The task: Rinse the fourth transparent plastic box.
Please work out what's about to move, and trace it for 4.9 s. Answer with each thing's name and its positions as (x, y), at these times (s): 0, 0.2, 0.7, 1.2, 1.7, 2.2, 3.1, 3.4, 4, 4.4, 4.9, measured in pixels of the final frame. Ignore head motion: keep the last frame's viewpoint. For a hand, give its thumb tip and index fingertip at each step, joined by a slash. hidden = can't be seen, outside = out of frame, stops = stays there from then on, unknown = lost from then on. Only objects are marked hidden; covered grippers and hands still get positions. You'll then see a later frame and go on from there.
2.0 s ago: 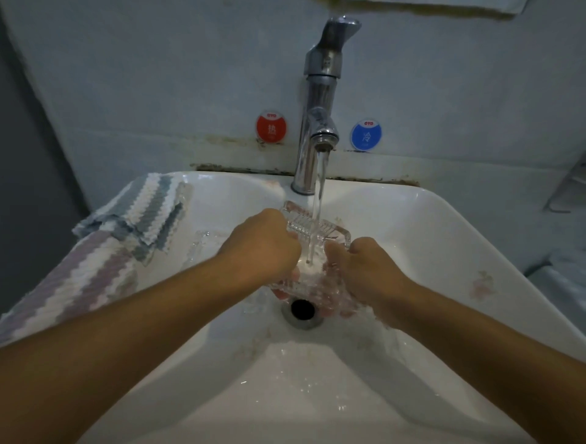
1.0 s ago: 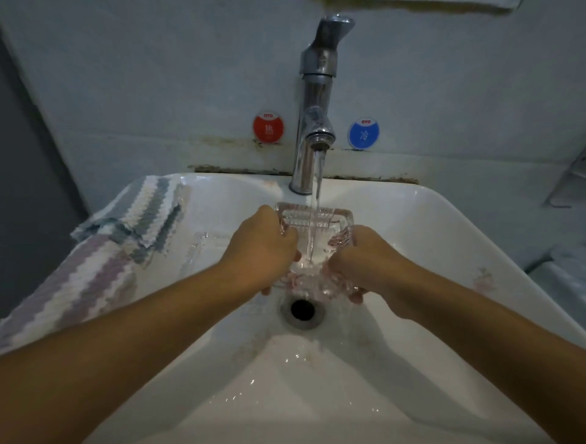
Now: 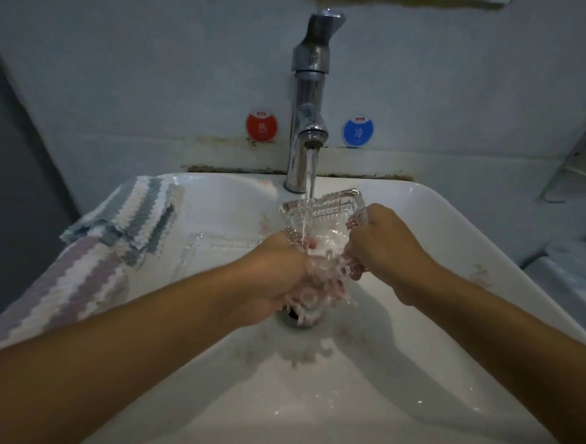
clear ribbed square plastic box: (324, 236) (324, 242) (312, 251) (303, 245) (302, 245) (306, 243) (303, 246) (308, 247) (319, 250) (337, 242) (317, 244)
left hand: (333, 279)/(327, 249) (317, 265)/(336, 257) (287, 252)/(296, 240) (270, 258)/(288, 243) (286, 251)/(300, 250) (286, 262)/(308, 247) (290, 259)/(302, 256) (292, 244)/(298, 247) (303, 259)/(328, 267) (315, 210)/(335, 240) (288, 198)/(301, 235)
right hand: (357, 237)/(348, 240) (345, 244)/(334, 243) (337, 225)/(336, 240) (319, 276)/(298, 275) (322, 273)/(305, 270) (327, 264)/(305, 259) (328, 269)/(310, 264) (330, 212)/(322, 240) (338, 185)/(331, 219) (359, 209)/(355, 224) (333, 189)/(323, 225)

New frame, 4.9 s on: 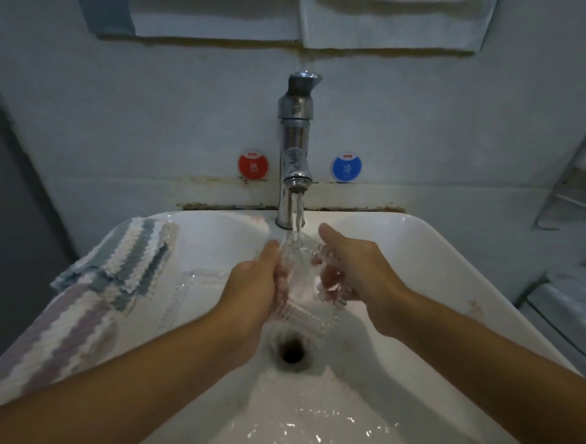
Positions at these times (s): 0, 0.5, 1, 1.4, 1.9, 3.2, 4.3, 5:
clear ribbed square plastic box: (307, 285) (317, 290) (316, 298) (318, 296) (310, 284) (317, 284) (313, 286) (324, 272)
left hand: (277, 238)/(290, 277) (277, 235)/(304, 278) (277, 241)/(300, 276) (277, 237)/(298, 277) (266, 249)/(303, 265) (267, 235)/(296, 266) (265, 233)/(297, 254) (278, 244)/(313, 266)
right hand: (321, 227)/(313, 263) (307, 227)/(328, 270) (298, 239)/(327, 277) (309, 234)/(319, 273) (346, 250)/(330, 267) (348, 254)/(333, 267) (347, 257)/(331, 267) (351, 255)/(337, 259)

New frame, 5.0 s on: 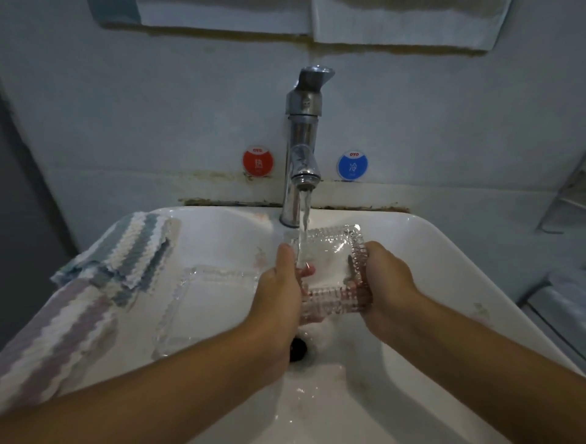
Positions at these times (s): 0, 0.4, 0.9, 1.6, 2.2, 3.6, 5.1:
clear ribbed square plastic box: (330, 271) (331, 283) (333, 282) (326, 277) (299, 276) (305, 287) (307, 298)
left hand: (284, 243)/(318, 265) (302, 225)/(311, 266) (281, 245)/(313, 261) (287, 234)/(304, 252) (255, 243)/(291, 264) (272, 235)/(271, 262) (304, 271)/(289, 261)
right hand: (357, 255)/(343, 258) (329, 231)/(337, 260) (335, 234)/(347, 262) (356, 253)/(347, 266) (273, 297)/(302, 236) (333, 223)/(299, 282) (312, 279)/(309, 267)

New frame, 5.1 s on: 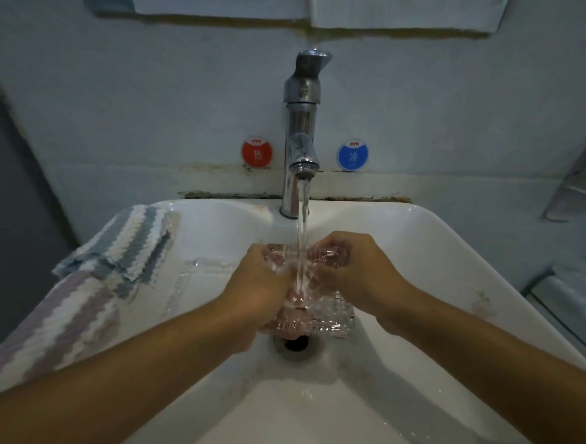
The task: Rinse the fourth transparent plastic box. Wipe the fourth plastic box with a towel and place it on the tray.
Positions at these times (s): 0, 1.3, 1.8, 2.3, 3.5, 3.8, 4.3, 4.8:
clear ribbed square plastic box: (308, 288) (322, 276) (312, 278) (309, 271) (335, 240) (334, 244) (315, 265) (320, 250)
pink and white striped towel: (60, 325) (60, 325) (60, 325) (60, 325) (60, 325) (48, 347) (64, 249) (290, 281)
chrome faucet lever handle: (309, 68) (309, 68) (308, 73) (305, 90) stops
left hand: (304, 261)/(290, 252) (280, 224)/(281, 255) (284, 41)/(313, 16) (261, 173)/(251, 193) (43, 231)/(36, 252) (68, 285)/(33, 327) (64, 195)/(60, 203) (277, 244)/(308, 236)
right hand: (312, 270)/(309, 257) (331, 260)/(327, 286) (328, 262)/(326, 282) (329, 257)/(329, 273) (361, 222)/(344, 222) (356, 230)/(339, 217) (328, 234)/(333, 245) (354, 216)/(353, 230)

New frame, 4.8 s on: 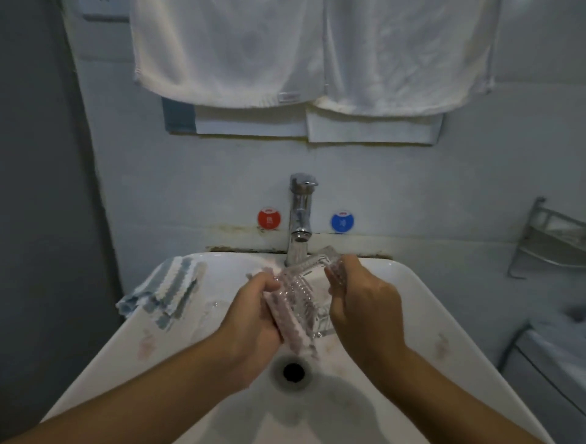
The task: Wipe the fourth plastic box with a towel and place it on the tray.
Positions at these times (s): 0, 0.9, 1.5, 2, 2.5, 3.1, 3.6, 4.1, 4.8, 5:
clear ribbed square plastic box: (310, 293) (312, 291) (306, 295) (315, 308) (314, 292) (315, 284) (302, 298) (310, 319) (316, 287) (314, 293)
pink and white striped towel: (289, 316) (307, 350) (291, 341) (282, 288) (273, 293) (303, 345) (280, 333) (284, 291) (291, 335) (268, 296)
left hand: (282, 288)/(304, 284) (314, 305)/(319, 310) (297, 300)/(304, 296) (303, 293)/(297, 288) (287, 285)/(293, 286) (311, 308)/(316, 314) (297, 308)/(297, 320) (294, 299)/(289, 289) (301, 302)/(306, 311) (282, 288)/(291, 299)
right hand: (332, 270)/(333, 279) (332, 276)/(331, 277) (315, 273)/(323, 280) (321, 301)/(315, 297) (324, 284)/(321, 285) (325, 280)/(323, 277) (316, 291)/(312, 292) (320, 314)/(311, 307) (342, 287)/(332, 281) (334, 291)/(326, 285)

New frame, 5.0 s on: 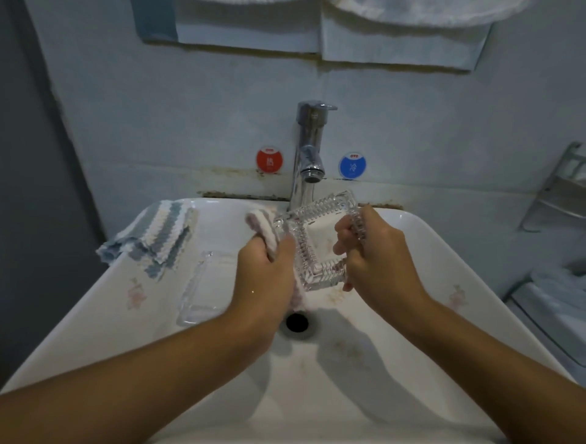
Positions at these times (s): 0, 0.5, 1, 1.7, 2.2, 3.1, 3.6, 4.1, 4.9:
clear ribbed square plastic box: (324, 241) (314, 250) (328, 251) (326, 231) (326, 234) (314, 252) (315, 254) (313, 258) (319, 260)
pink and white striped towel: (273, 243) (276, 265) (280, 231) (315, 302) (299, 286) (296, 265) (298, 292) (311, 306) (285, 282)
left hand: (288, 235)/(297, 247) (296, 245)/(296, 254) (291, 240)/(284, 265) (312, 265)/(322, 280) (297, 246)/(310, 258) (269, 206)/(313, 232) (275, 211)/(317, 260) (273, 212)/(332, 254) (275, 229)/(300, 252)
right hand: (346, 239)/(338, 232) (344, 246)/(333, 245) (333, 263)/(340, 241) (357, 235)/(344, 242) (354, 237)/(344, 247) (329, 237)/(310, 260) (330, 234)/(319, 255) (330, 235)/(327, 263) (332, 247)/(328, 266)

